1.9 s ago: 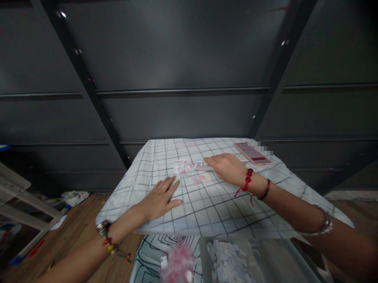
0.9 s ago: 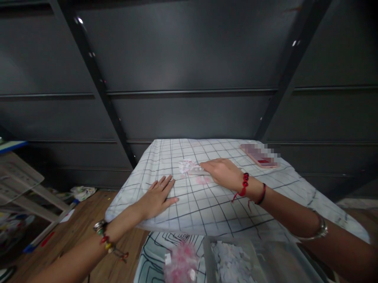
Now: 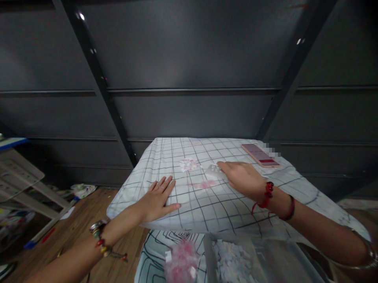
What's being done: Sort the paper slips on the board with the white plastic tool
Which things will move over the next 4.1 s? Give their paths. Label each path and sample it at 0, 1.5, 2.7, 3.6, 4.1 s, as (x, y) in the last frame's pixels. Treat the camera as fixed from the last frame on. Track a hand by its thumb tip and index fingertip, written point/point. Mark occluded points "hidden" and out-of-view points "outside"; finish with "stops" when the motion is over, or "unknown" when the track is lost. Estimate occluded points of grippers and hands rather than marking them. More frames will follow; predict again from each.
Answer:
white plastic scraper: (215, 170) (196, 189) (178, 225) (211, 147) (212, 150)
small bunch of pink paper slips: (206, 185) (195, 202) hidden hidden hidden
left hand: (180, 206)/(175, 183) (170, 227)/(167, 187) (165, 228)/(160, 188) (190, 160)/(179, 149) (185, 160)/(176, 151)
right hand: (230, 171)/(220, 171) (208, 192)/(198, 187) (198, 223)/(188, 229) (217, 143)/(209, 139) (224, 149)/(213, 144)

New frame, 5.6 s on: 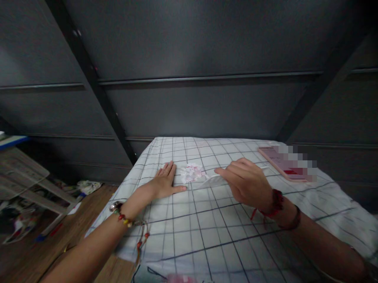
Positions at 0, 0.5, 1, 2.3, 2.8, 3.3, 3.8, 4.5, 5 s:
white plastic scraper: (215, 180) (218, 197) (204, 244) (220, 161) (224, 165) (230, 162) (228, 171) (223, 167) (221, 167)
left hand: (186, 188)/(174, 165) (171, 222)/(167, 190) (160, 235)/(161, 201) (197, 174)/(181, 155) (196, 176)/(186, 157) (196, 180)/(186, 153) (197, 185)/(187, 155) (198, 187)/(188, 157) unknown
right hand: (229, 176)/(216, 174) (239, 196)/(220, 192) (230, 245)/(205, 231) (228, 153)/(216, 148) (237, 159)/(223, 154) (245, 156)/(231, 153) (243, 163)/(227, 162) (239, 162)/(224, 162) (233, 162)/(221, 162)

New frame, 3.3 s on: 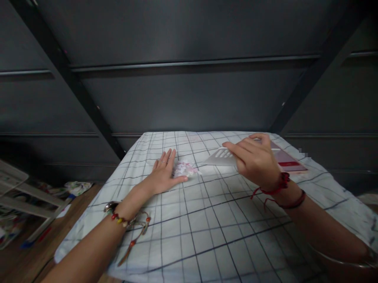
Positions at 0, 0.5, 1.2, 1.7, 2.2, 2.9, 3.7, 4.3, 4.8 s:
white plastic scraper: (222, 158) (221, 168) (214, 164) (212, 164) (217, 167) (221, 169) (225, 166) (220, 163) (211, 164)
left hand: (186, 178)/(175, 150) (188, 184)/(177, 152) (189, 186)/(178, 153) unknown
right hand: (238, 151)/(223, 148) (236, 158)/(219, 158) (232, 158)/(215, 159) (225, 158)/(212, 159) (236, 158)/(218, 161) (240, 157)/(222, 160) (242, 157)/(226, 159) (237, 156)/(222, 155) (231, 160)/(214, 158)

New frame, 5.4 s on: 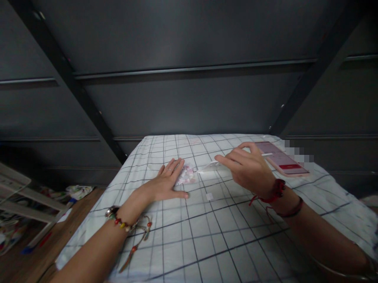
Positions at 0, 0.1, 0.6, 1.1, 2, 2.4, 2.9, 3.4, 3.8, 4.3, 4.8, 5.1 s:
white plastic scraper: (213, 166) (215, 166) (225, 169) (229, 175) (214, 168) (214, 168) (212, 169) (210, 172) (212, 175) (215, 177) stops
right hand: (232, 160)/(217, 161) (233, 158)/(219, 159) (239, 159)/(226, 159) (241, 164)/(230, 167) (232, 164)/(216, 164) (232, 163)/(216, 163) (231, 165)/(216, 164) (229, 169)/(212, 171) (230, 169)/(214, 170) (234, 169)/(217, 171) stops

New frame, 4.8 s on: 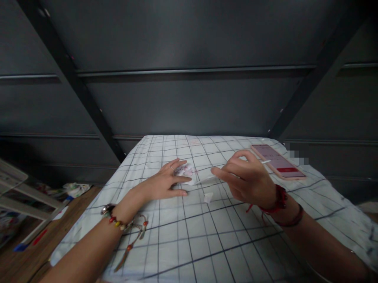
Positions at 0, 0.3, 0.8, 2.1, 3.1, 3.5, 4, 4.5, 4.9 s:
white plastic scraper: (210, 179) (211, 178) (224, 178) (212, 179) (213, 191) (223, 211) (248, 242) (243, 261) outside
small bunch of white paper slips: (208, 197) (208, 197) (208, 197) (208, 197) (205, 216) (206, 234) outside outside hidden
left hand: (187, 196)/(191, 181) (187, 196)/(192, 178) (187, 197)/(192, 175) (186, 200)/(188, 163) (189, 217)/(196, 170) (194, 226)/(205, 193) (201, 247)/(210, 202) outside/(190, 240) outside/(186, 242)
right hand: (232, 173)/(213, 174) (231, 172)/(214, 173) (241, 167)/(225, 168) (232, 175)/(215, 173) (230, 181)/(217, 182) (241, 202)/(232, 204) (269, 225)/(246, 221) (270, 250)/(244, 236) outside

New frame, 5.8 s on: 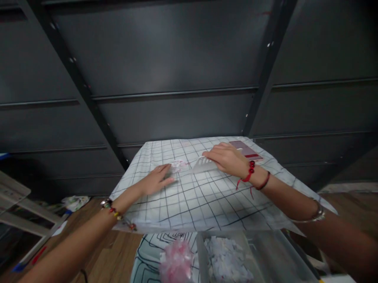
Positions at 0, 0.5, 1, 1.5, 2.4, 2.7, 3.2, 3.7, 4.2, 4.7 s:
white plastic scraper: (205, 164) (186, 156) (193, 153) (191, 154) (188, 156) (185, 158) (186, 157) (189, 156) stops
left hand: (174, 180)/(173, 165) (171, 160)/(169, 155) (174, 164)/(170, 155) (174, 164)/(172, 157) unknown
right hand: (213, 157)/(204, 157) (195, 152)/(186, 152) (203, 149)/(194, 149) (201, 150)/(192, 151) (198, 152)/(190, 153) (191, 156)/(186, 157) (194, 155)/(187, 155) (200, 152)/(192, 154) stops

